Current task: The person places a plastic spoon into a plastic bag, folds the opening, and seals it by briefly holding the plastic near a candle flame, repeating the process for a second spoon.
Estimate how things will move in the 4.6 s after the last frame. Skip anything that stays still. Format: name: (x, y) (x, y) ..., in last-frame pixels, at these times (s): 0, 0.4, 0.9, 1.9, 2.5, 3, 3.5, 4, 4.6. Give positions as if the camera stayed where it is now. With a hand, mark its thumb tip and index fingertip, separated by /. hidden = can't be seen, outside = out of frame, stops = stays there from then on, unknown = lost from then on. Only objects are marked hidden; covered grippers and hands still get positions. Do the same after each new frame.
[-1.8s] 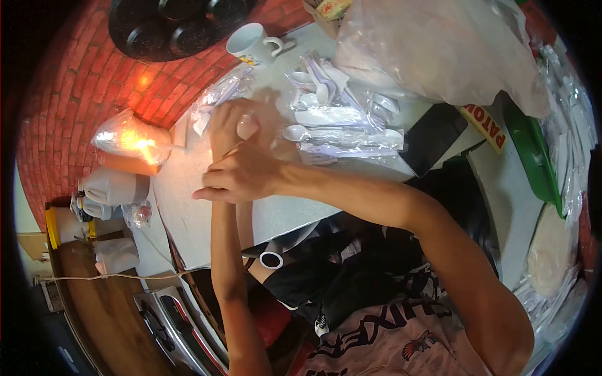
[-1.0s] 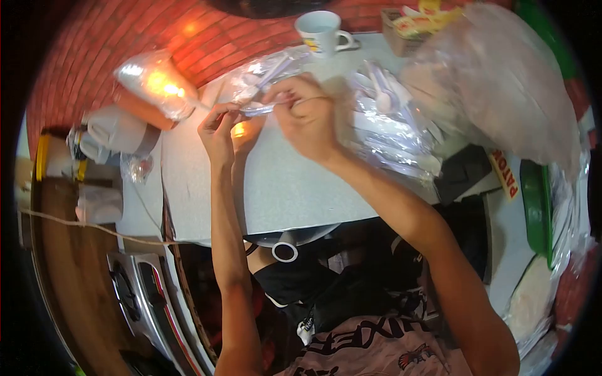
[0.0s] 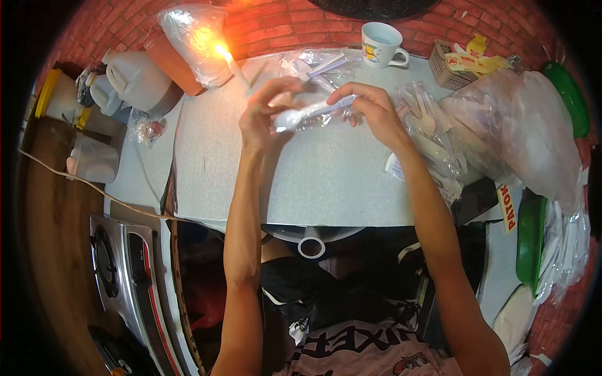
white plastic cutlery in clear bag: (313, 110) (332, 124) (311, 107) (321, 116) (313, 114) (314, 118) (310, 116) (309, 117) (314, 119)
left hand: (269, 102)/(292, 82) (336, 126)/(342, 135) (324, 101)/(326, 100) (328, 102)/(332, 97) (323, 106)/(322, 97) (325, 107)/(321, 98) (324, 109)/(320, 94) (322, 112)/(318, 97) (326, 110)/(319, 103)
right hand: (352, 105)/(332, 101) (358, 110)/(342, 108) (337, 98)/(344, 77) (344, 93)/(346, 90) (338, 98)/(338, 86) (335, 101)/(340, 96) (336, 96)/(338, 91) (331, 105)/(332, 96) (333, 106)/(335, 101)

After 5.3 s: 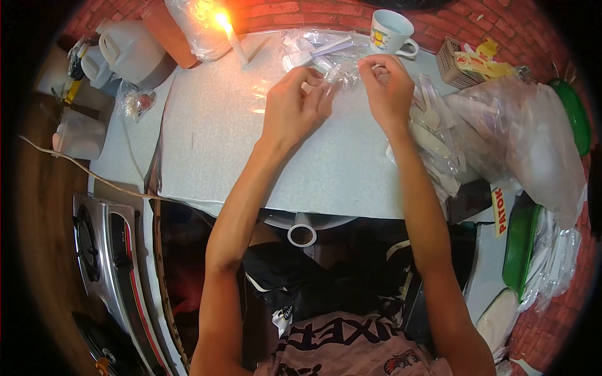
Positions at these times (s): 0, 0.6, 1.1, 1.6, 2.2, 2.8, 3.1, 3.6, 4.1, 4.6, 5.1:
white plastic cutlery in clear bag: (318, 97) (308, 97) (305, 101) (308, 108) (320, 125) (311, 146) (315, 140) (314, 139) (313, 140) (312, 134) (312, 140)
left hand: (323, 86)/(317, 83) (309, 71)/(309, 69) (321, 78)/(315, 64) (323, 90)/(329, 74) (344, 91)/(352, 98) (324, 82)/(321, 77) (311, 78)/(315, 75) (294, 78)/(303, 74) (318, 92)/(317, 84) (313, 90)/(314, 84) (310, 113)/(311, 104)
right hand: (354, 67)/(358, 65) (370, 64)/(346, 56) (337, 74)/(332, 77) (370, 62)/(365, 65) (355, 69)/(349, 75) (338, 95)/(337, 98) (341, 94)/(341, 93) (338, 97)/(337, 96) (333, 103)/(334, 97) (331, 93)/(327, 82) (330, 109)/(327, 103)

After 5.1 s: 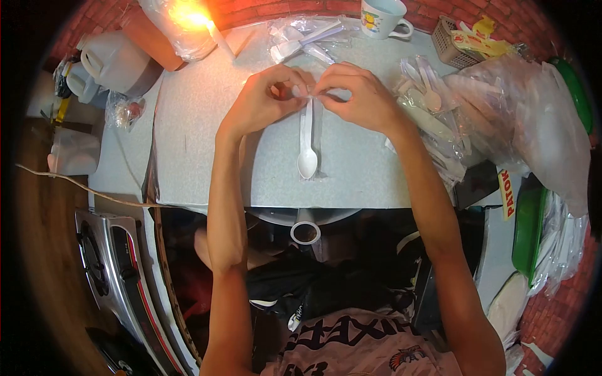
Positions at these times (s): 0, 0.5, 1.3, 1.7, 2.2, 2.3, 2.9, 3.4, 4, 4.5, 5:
white plastic cutlery in clear bag: (308, 132) (305, 130) (307, 129) (307, 131) (306, 125) (303, 123) (302, 119) (303, 120) (298, 120) stops
left hand: (304, 103)/(303, 94) (298, 105)/(299, 96) (309, 102)/(303, 83) (304, 103)/(301, 86) (303, 99)/(309, 73) (304, 98)/(309, 71) (300, 96)/(306, 67) (306, 92)/(310, 67) (302, 83)/(307, 73) (298, 76)/(301, 68) (301, 79)/(307, 66)
right hand: (325, 98)/(320, 92) (328, 93)/(320, 91) (324, 88)/(326, 85) (319, 83)/(319, 83) (320, 80)/(315, 79) (321, 80)/(316, 78) (327, 70)/(319, 66) (320, 78)/(313, 78) (321, 74)/(312, 80) (322, 69)/(322, 65) (318, 73)/(319, 68)

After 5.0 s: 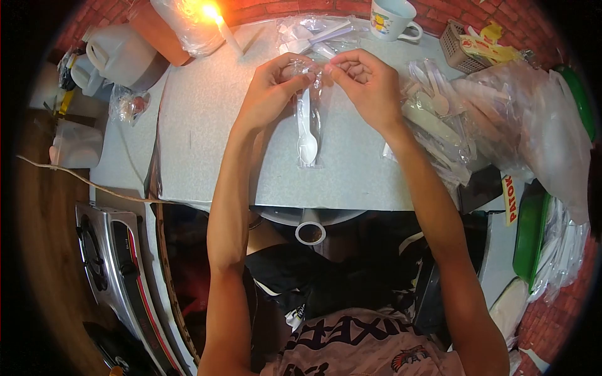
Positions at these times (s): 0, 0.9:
white plastic cutlery in clear bag: (307, 116) (315, 103)
left hand: (311, 78)/(316, 65) (303, 67)/(313, 60)
right hand: (328, 72)/(329, 67) (340, 61)/(336, 64)

